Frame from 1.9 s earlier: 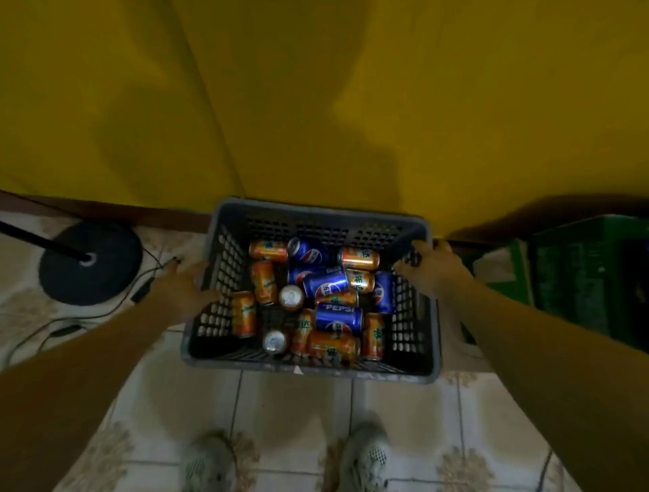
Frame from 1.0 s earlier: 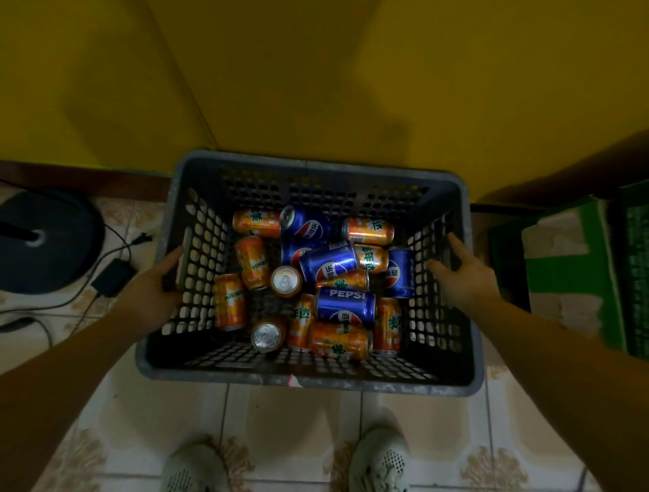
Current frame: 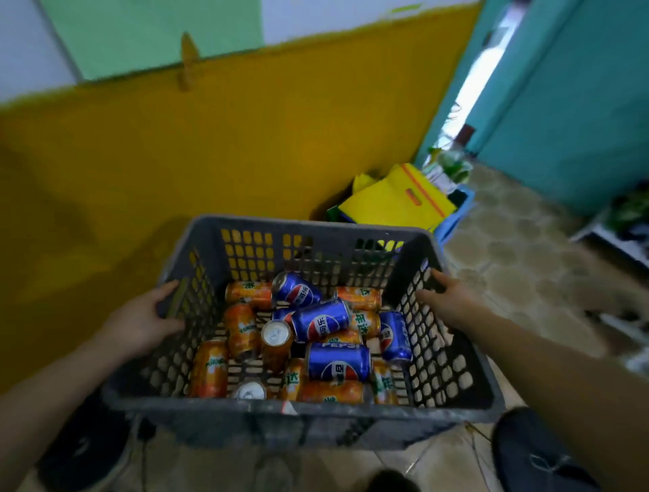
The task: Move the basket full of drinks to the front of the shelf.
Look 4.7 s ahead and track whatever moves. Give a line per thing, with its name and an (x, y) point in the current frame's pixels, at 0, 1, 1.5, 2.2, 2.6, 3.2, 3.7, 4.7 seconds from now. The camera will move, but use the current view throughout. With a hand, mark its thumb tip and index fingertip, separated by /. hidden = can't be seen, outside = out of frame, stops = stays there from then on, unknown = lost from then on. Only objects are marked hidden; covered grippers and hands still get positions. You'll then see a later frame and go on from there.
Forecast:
gray plastic basket: (304, 327) outside outside outside outside outside outside outside
left hand: (186, 324)/(177, 280) (578, 171)/(586, 141) outside outside outside outside outside outside
right hand: (417, 288)/(432, 267) outside outside outside outside outside outside outside

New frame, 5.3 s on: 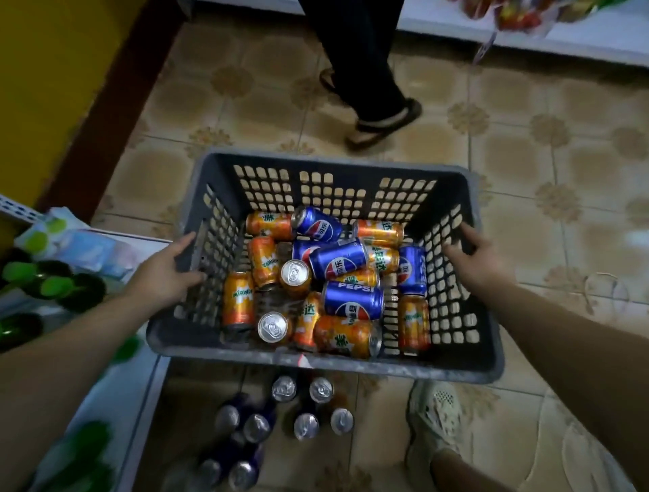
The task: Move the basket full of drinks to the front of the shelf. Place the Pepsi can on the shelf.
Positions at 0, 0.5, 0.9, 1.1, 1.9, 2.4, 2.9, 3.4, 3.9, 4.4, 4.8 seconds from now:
gray plastic basket: (329, 266) (318, 294) (324, 304) stops
blue Pepsi can: (338, 260) (338, 260) (338, 260) (338, 260) (303, 247) (45, 255) hidden hidden hidden hidden hidden
left hand: (205, 274)/(190, 234) (220, 305)/(209, 267) (256, 313)/(250, 272) (297, 309)/(288, 278) (282, 286)/(273, 253) unknown
right hand: (446, 240)/(464, 219) (413, 282)/(428, 261) (377, 292)/(393, 261) (348, 293)/(357, 264) (285, 274)/(292, 259) unknown

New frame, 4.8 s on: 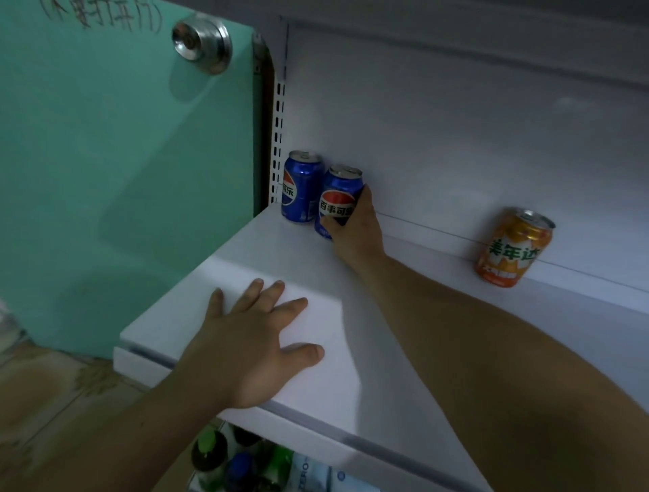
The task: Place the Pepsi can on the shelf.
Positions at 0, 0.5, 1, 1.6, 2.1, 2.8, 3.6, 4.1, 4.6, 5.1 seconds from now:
blue Pepsi can: outside outside outside outside outside outside hidden hidden (642, 468) (421, 284)
left hand: (321, 339)/(306, 286) (320, 339)/(303, 287) (610, 456)/(549, 371) unknown
right hand: (325, 218)/(359, 184) (329, 220)/(369, 194) outside unknown

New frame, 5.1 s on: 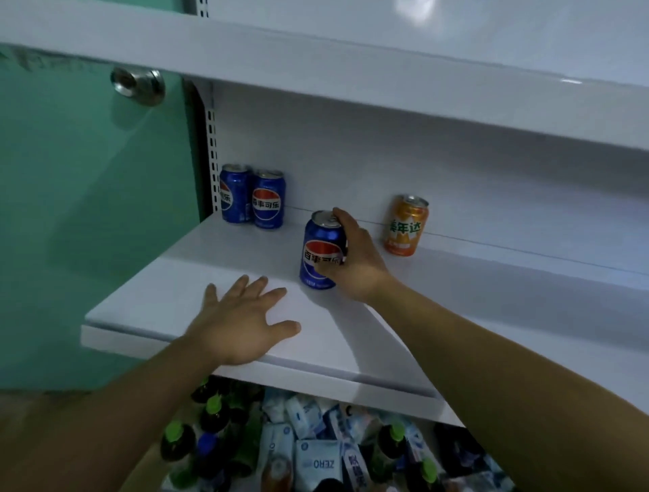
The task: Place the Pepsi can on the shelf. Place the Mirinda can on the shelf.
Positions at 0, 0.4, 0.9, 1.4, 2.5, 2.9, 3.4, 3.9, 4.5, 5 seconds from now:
blue Pepsi can: (323, 251) (301, 218) (299, 205) stops
left hand: (299, 319)/(285, 283) (296, 319)/(282, 280) (294, 318)/(282, 279) (311, 320)/(299, 279) outside outside outside outside outside outside
right hand: (314, 266)/(332, 211) (293, 229)/(318, 190) (294, 214)/(313, 192) (367, 233)/(384, 212) unknown

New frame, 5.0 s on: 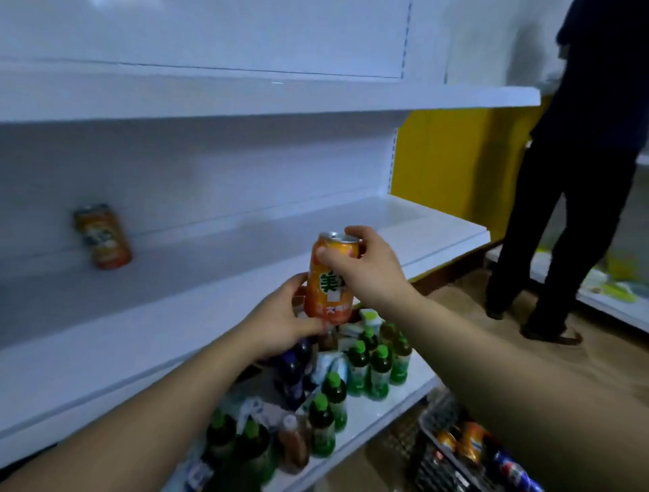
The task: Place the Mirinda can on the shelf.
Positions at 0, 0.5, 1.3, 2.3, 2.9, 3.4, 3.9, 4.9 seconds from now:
orange Mirinda can: (332, 278) (173, 282) (129, 234) (129, 229) stops
orange Mirinda can: outside outside outside outside outside outside (535, 491) (266, 273)
left hand: (337, 330)/(322, 282) (157, 340)/(146, 313) (159, 344)/(140, 308) (353, 320)/(344, 289) outside/(522, 467) outside outside/(524, 485) (269, 319)/(247, 267)
right hand: (318, 247)/(344, 224) (155, 271)/(176, 234) (121, 244)/(142, 208) (363, 265)/(383, 245) (606, 486)/(634, 486) outside (534, 484)/(550, 475) (258, 241)/(279, 227)

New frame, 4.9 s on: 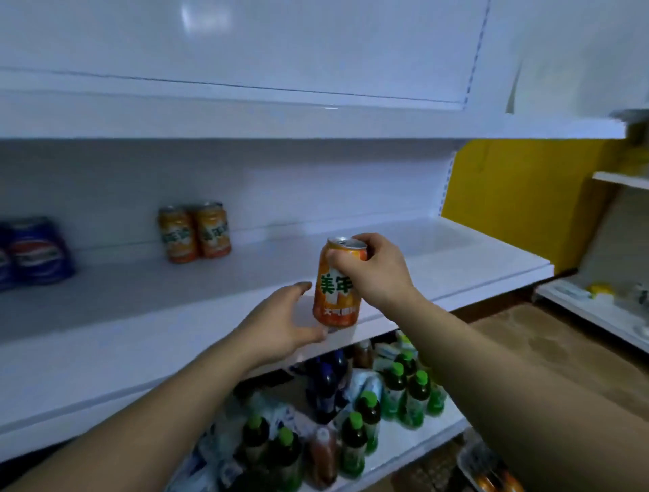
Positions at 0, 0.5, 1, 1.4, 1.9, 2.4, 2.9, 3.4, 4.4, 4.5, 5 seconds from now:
orange Mirinda can: (340, 283) (254, 283) (243, 245) (240, 232) (241, 224) stops
orange Mirinda can: outside outside outside outside outside outside outside outside (556, 453) (554, 415) (435, 281)
left hand: (330, 328)/(310, 275) (243, 336)/(229, 307) (244, 335)/(225, 303) (242, 337)/(223, 304) (244, 334)/(224, 301) (399, 343)/(385, 311) outside outside (555, 486)/(546, 448) (555, 452)/(542, 416) (430, 327)/(405, 277)
right hand: (329, 252)/(347, 241) (233, 284)/(264, 236) (231, 248)/(253, 222) (232, 240)/(248, 221) (226, 237)/(249, 227) (410, 285)/(434, 267) outside outside (565, 442)/(580, 434) (562, 406)/(577, 395) (441, 270)/(449, 243)

